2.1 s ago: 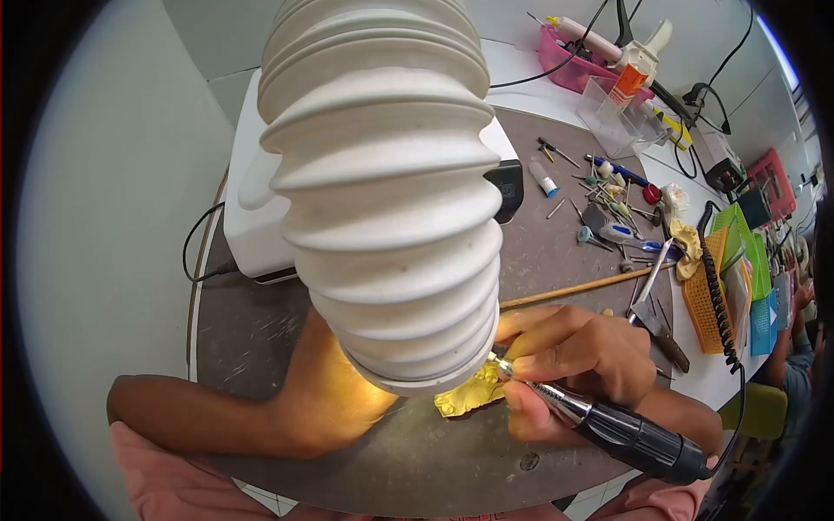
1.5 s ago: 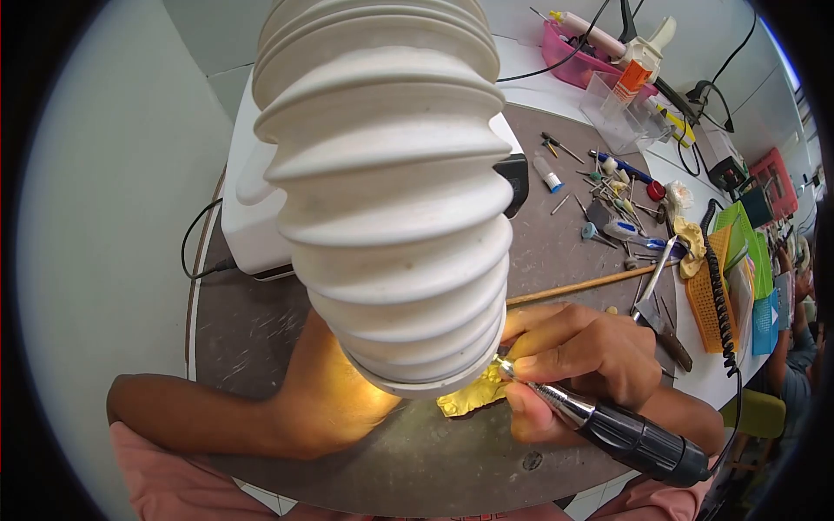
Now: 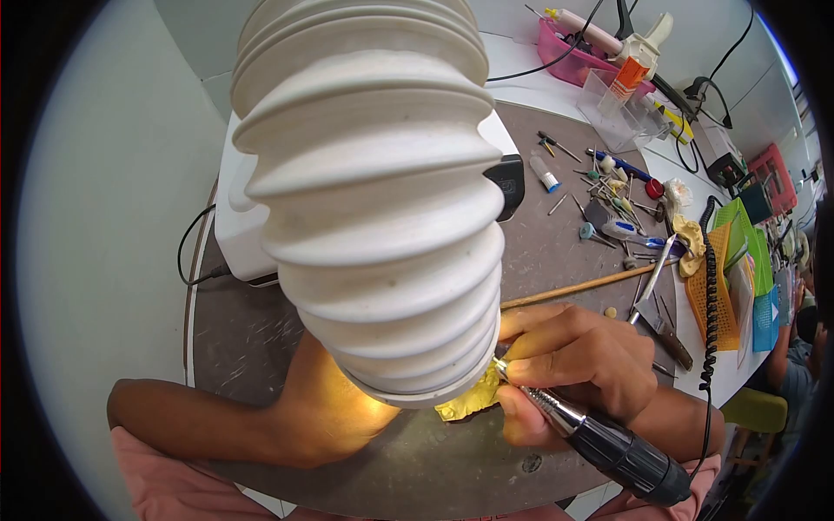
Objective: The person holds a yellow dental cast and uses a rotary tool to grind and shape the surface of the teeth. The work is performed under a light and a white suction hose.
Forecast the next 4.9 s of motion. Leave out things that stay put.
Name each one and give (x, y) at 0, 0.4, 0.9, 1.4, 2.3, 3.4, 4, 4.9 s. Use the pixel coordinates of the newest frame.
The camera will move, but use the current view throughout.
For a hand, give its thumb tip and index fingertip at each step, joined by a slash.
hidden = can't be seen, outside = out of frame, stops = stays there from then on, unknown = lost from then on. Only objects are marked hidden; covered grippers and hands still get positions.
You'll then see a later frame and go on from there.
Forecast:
black and silver rotary handpiece: (599, 438) (602, 442) (601, 443) (594, 438) (591, 438) (587, 442) (580, 449) (577, 449)
left hand: (429, 351)/(429, 341) (431, 367)/(427, 341) (424, 356)/(425, 342) (440, 384)/(427, 337) unknown
right hand: (487, 388)/(517, 369) (482, 396)/(514, 376) (481, 405)/(516, 377) (486, 386)/(517, 369) (484, 393)/(509, 377) (483, 391)/(513, 373) (482, 391)/(505, 375) (478, 384)/(506, 368)

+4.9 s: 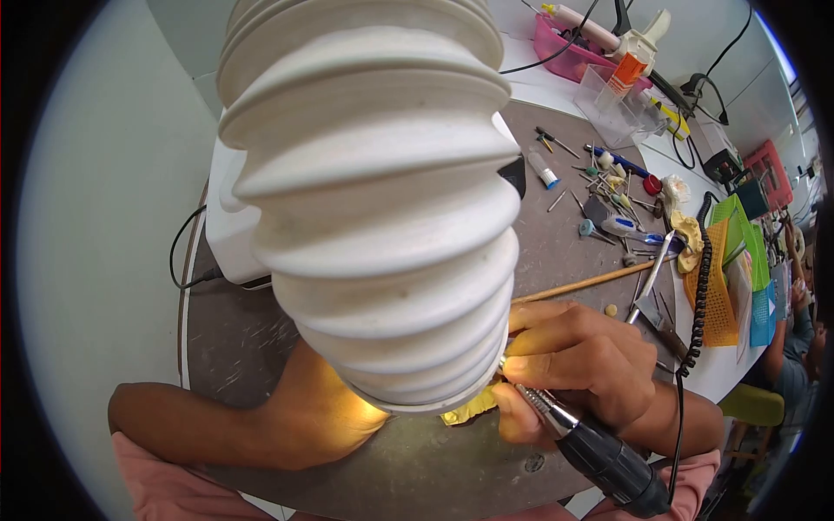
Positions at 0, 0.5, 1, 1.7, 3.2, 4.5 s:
left hand: (428, 386)/(431, 336) (430, 384)/(433, 330) (429, 383)/(429, 330) (422, 391)/(426, 343) (432, 376)/(424, 317) (437, 383)/(428, 326)
right hand: (484, 383)/(514, 365) (487, 383)/(513, 363) (490, 385)/(517, 365) (489, 383)/(515, 369) (492, 391)/(500, 377) (489, 388)/(507, 369)

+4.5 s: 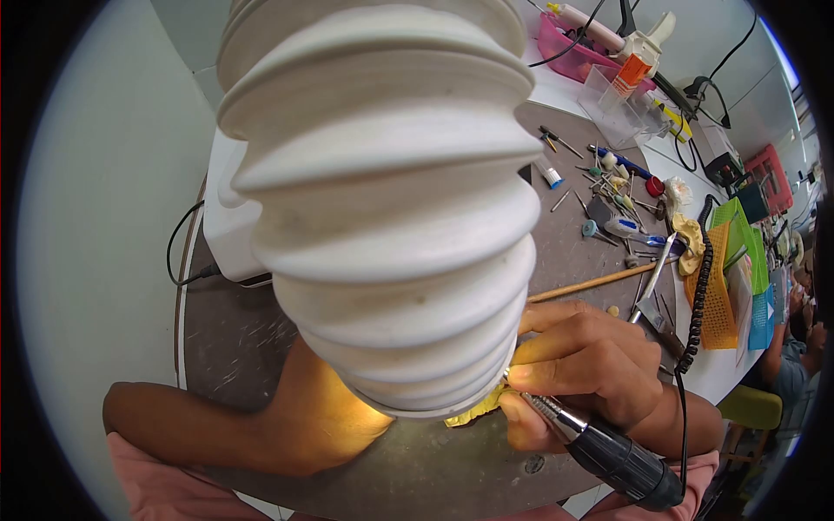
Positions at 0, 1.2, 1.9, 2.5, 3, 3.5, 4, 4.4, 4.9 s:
black and silver rotary handpiece: (598, 445) (602, 443) (614, 435) (609, 438) (610, 438) (611, 440) (616, 437) (614, 435) (612, 426)
left hand: (439, 384)/(429, 325) (431, 382)/(426, 330) (432, 376)/(425, 327) (432, 378)/(427, 324) (436, 382)/(432, 324) (436, 386)/(428, 330) (444, 375)/(431, 317) (445, 382)/(418, 297) (445, 384)/(433, 321)
right hand: (493, 390)/(512, 371) (499, 389)/(511, 376) (499, 412)/(526, 372) (494, 406)/(519, 374) (493, 409)/(520, 377) (491, 417)/(518, 380) (503, 419)/(530, 382) (504, 407)/(528, 371) (514, 386)/(542, 353)

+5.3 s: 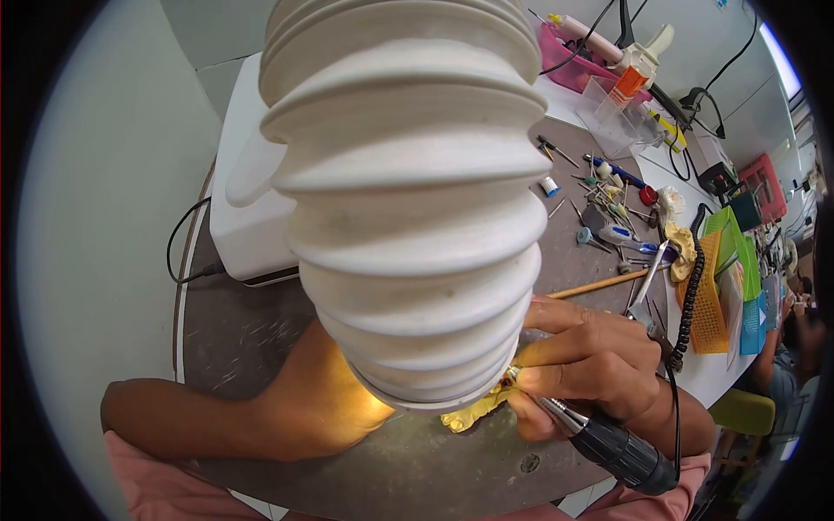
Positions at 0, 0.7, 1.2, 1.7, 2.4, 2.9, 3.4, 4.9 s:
left hand: (439, 391)/(440, 330) (440, 387)/(443, 339) (435, 387)/(444, 337) (434, 395)/(442, 345) (435, 394)/(446, 347) (433, 392)/(445, 345) (434, 394)/(445, 348) (428, 387)/(436, 346)
right hand: (496, 397)/(521, 373) (492, 390)/(519, 365) (492, 391)/(520, 367) (498, 382)/(518, 360) (496, 383)/(517, 372) (496, 381)/(513, 369) (499, 383)/(516, 367) (501, 381)/(515, 356)

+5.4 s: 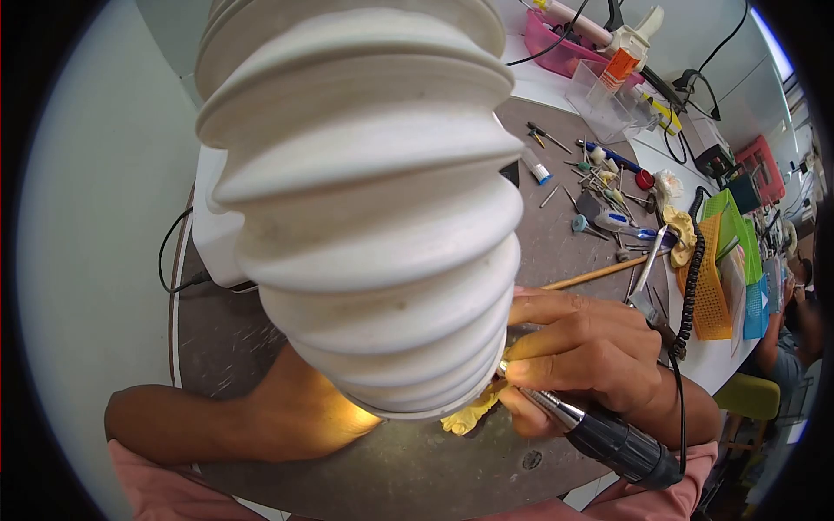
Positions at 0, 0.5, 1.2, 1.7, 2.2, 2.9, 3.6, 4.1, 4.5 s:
yellow dental cast: (473, 412) (475, 411) (485, 399) (475, 412) (472, 413) (472, 412) (477, 408) (474, 414) (473, 414)
left hand: (412, 380)/(424, 347) (413, 392)/(429, 351) (427, 388)/(435, 345) (431, 393)/(438, 347) stops

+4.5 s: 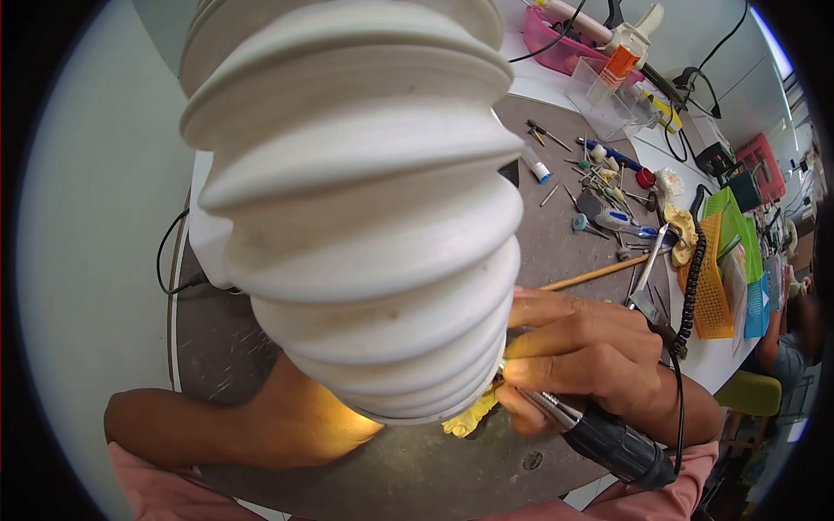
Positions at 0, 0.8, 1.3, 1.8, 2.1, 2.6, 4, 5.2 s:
black and silver rotary handpiece: (590, 431) (591, 439) (599, 435) (596, 435) (599, 439) (594, 440) (581, 453) (590, 444)
left hand: (430, 397)/(434, 345) (423, 398)/(428, 330) (430, 381)/(434, 341) (414, 376)/(418, 325) (431, 387)/(437, 346) (422, 398)/(433, 358) (431, 379)/(418, 301) (416, 367)/(412, 335)
right hand: (492, 385)/(506, 366) (490, 395)/(505, 375) (491, 390)/(511, 378) (490, 387)/(506, 375) (493, 390)/(509, 381) (492, 392)/(506, 379) (485, 405)/(503, 389) (488, 395)/(509, 370)

